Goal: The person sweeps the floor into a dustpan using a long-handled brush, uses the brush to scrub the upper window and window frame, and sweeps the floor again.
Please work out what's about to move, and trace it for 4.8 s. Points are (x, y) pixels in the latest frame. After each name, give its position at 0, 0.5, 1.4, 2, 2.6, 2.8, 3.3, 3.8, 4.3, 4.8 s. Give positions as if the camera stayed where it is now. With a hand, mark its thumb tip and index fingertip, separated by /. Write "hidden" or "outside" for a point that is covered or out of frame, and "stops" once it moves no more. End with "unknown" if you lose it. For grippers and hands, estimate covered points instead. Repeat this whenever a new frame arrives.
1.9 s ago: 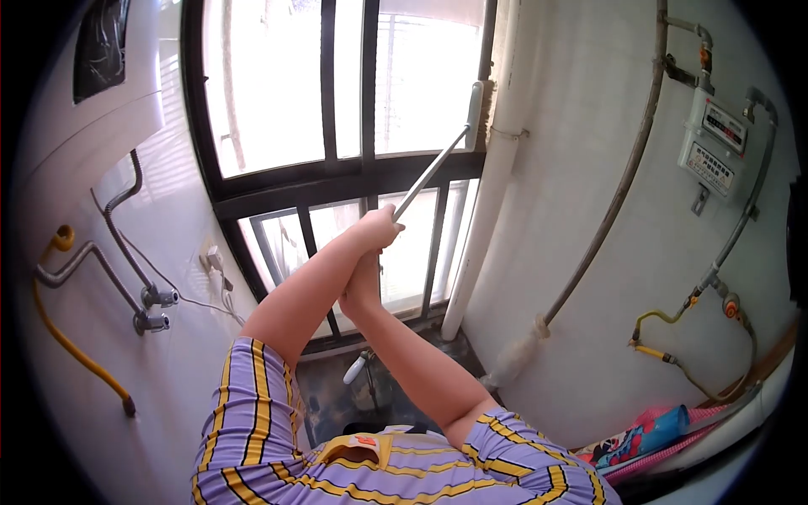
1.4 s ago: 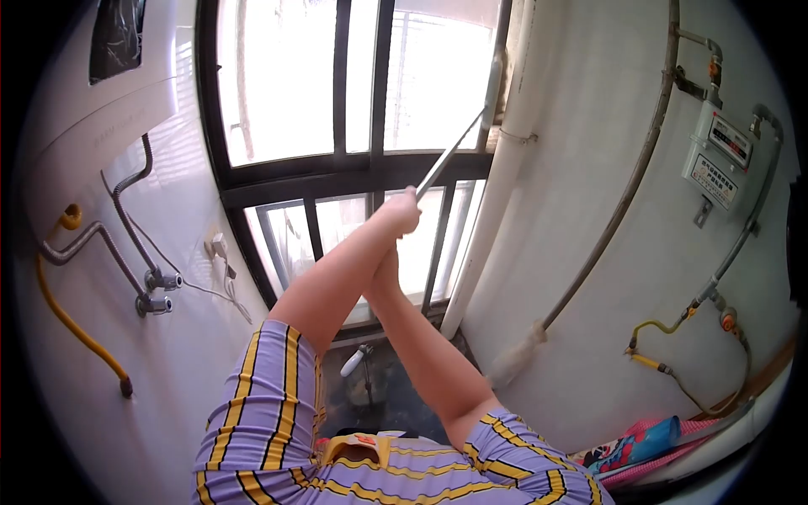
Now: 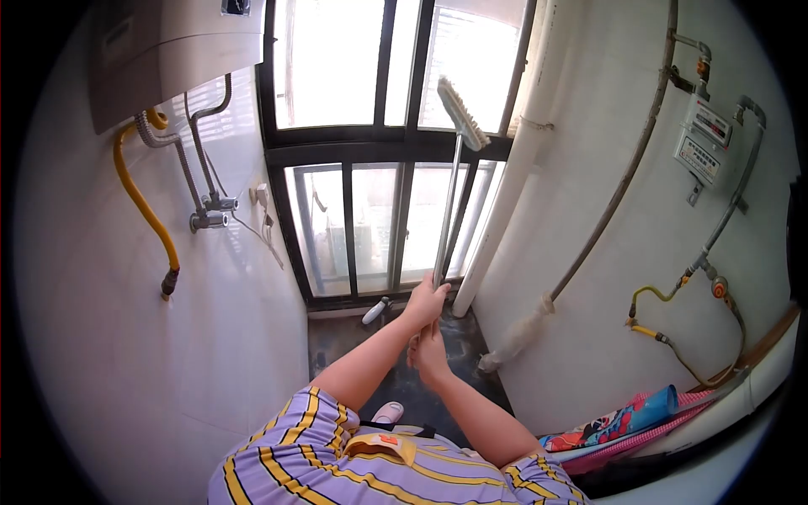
long-handled brush: (452, 183) (445, 207) outside (512, 41) (475, 189) (470, 215) (502, 126) (462, 154) (442, 172) (393, 185)
left hand: (447, 283)/(436, 275) (456, 300)/(448, 295) (481, 61)/(475, 59) (506, 87)/(495, 84) (466, 266)/(455, 264) (468, 298)/(457, 297) (490, 185)/(477, 181) (477, 243)/(467, 247) (457, 251)/(447, 254) (433, 267)/(431, 271)
right hand: (429, 314)/(417, 320) (446, 328)/(436, 336) (470, 86)/(466, 91) (490, 97)/(478, 107) (452, 283)/(442, 291) (454, 321)/(441, 332) (473, 192)/(453, 203) (471, 275)/(459, 291) (454, 282)/(443, 302) (438, 303)/(428, 320)

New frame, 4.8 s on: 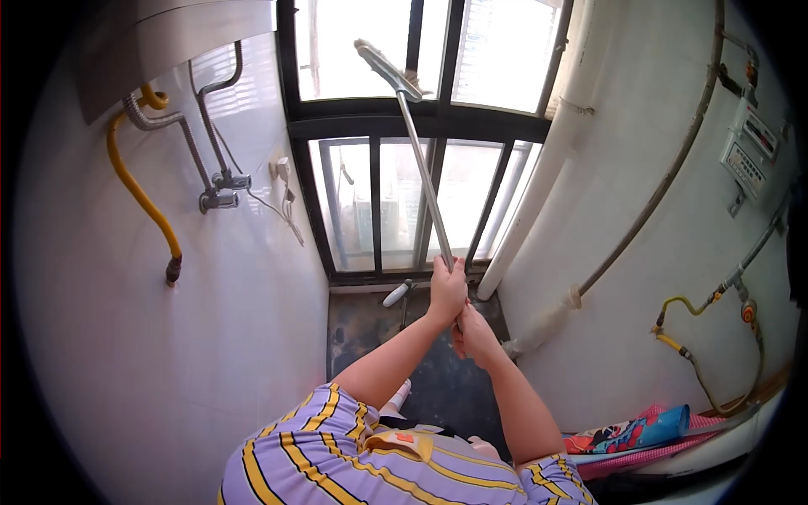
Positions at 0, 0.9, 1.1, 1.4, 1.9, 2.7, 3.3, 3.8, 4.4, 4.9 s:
long-handled brush: (422, 164) (390, 167) (440, 164) (409, 168) (411, 179) (512, 310) (495, 283) (518, 270) (488, 319) (493, 332)
left hand: (461, 258)/(458, 261) (451, 230)/(459, 241) (490, 235)/(503, 256) (463, 228)/(478, 242) (459, 219)/(472, 234) (528, 340)/(526, 349) (491, 322)/(482, 316) (500, 296)/(495, 296) (430, 300)/(425, 293) (514, 291)/(509, 285)
right hand: (463, 299)/(451, 316) (462, 291)/(477, 285) (500, 312)/(516, 306) (499, 315)/(511, 305) (512, 302)/(514, 281) (523, 380)/(531, 376) (487, 338)/(483, 338) (490, 336)/(488, 333) (479, 361)/(480, 364) (485, 364)/(487, 367)

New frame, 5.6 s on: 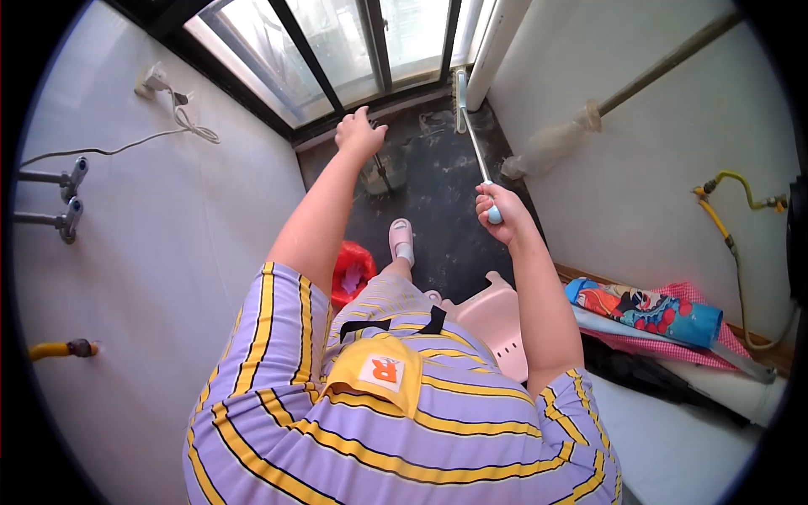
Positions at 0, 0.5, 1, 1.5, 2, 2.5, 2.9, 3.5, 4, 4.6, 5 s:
long-handled brush: (475, 143) (440, 102) (434, 87) (459, 64) (476, 76) (467, 62) (488, 68) (456, 89) (418, 101) (374, 133) (366, 126)
long-handled dustpan: (377, 167) (368, 128) (372, 108) (379, 103) (382, 106) (380, 104) (376, 106) (372, 118) (350, 152) (327, 168) (318, 168)
left hand: (386, 128)/(363, 108) (372, 131)/(362, 138) (379, 111)/(367, 116) (383, 105)/(372, 111) (381, 111)/(371, 116) (383, 108)/(372, 112) (378, 110)/(367, 115) (374, 123)/(362, 129) (352, 165)/(341, 172) (330, 175)/(322, 179) (320, 178)/(312, 180)
right hand: (482, 186)/(484, 190) (461, 133)/(462, 135) (444, 114)/(444, 113) (493, 91)/(490, 86) (510, 82)/(511, 84) (481, 76)/(482, 75) (522, 74)/(518, 75) (481, 101)/(478, 95) (461, 119)/(453, 111) (413, 128)/(409, 124) (399, 136)/(396, 129)

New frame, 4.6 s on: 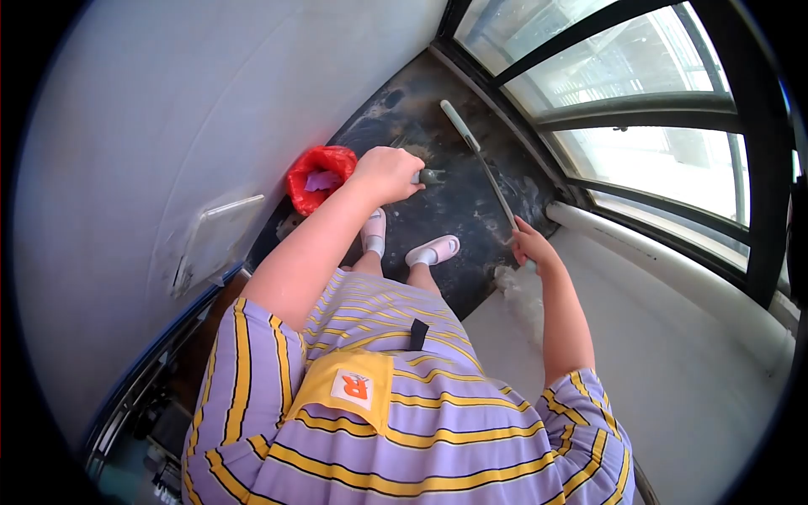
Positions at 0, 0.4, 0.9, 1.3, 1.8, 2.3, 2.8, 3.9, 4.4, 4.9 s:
long-handled brush: (492, 181) (496, 156) (481, 175) (440, 192) (473, 131) (488, 144) (472, 138) (462, 147) (461, 168) (434, 157)
long-handled dustpan: (428, 174) (423, 162) (409, 168) (403, 174) (382, 173) (397, 165) (398, 171) (383, 197) (380, 241) (373, 244)
left hand: (420, 187)/(410, 175) (410, 174)/(403, 161) (394, 178)/(386, 168) (388, 184)/(381, 173) (376, 189)/(365, 180) (387, 183)/(377, 176) (389, 190)/(378, 182) (378, 217)/(366, 210) (365, 272)/(350, 263) (350, 309)/(343, 304)
right hand: (514, 235)/(516, 218) (498, 208)/(505, 193) (503, 246)/(506, 227) (459, 246)/(463, 228) (496, 186)/(500, 166) (522, 184)/(519, 168) (506, 192)/(501, 176) (506, 204)/(501, 183) (516, 211)/(509, 191) (505, 182)/(493, 165)

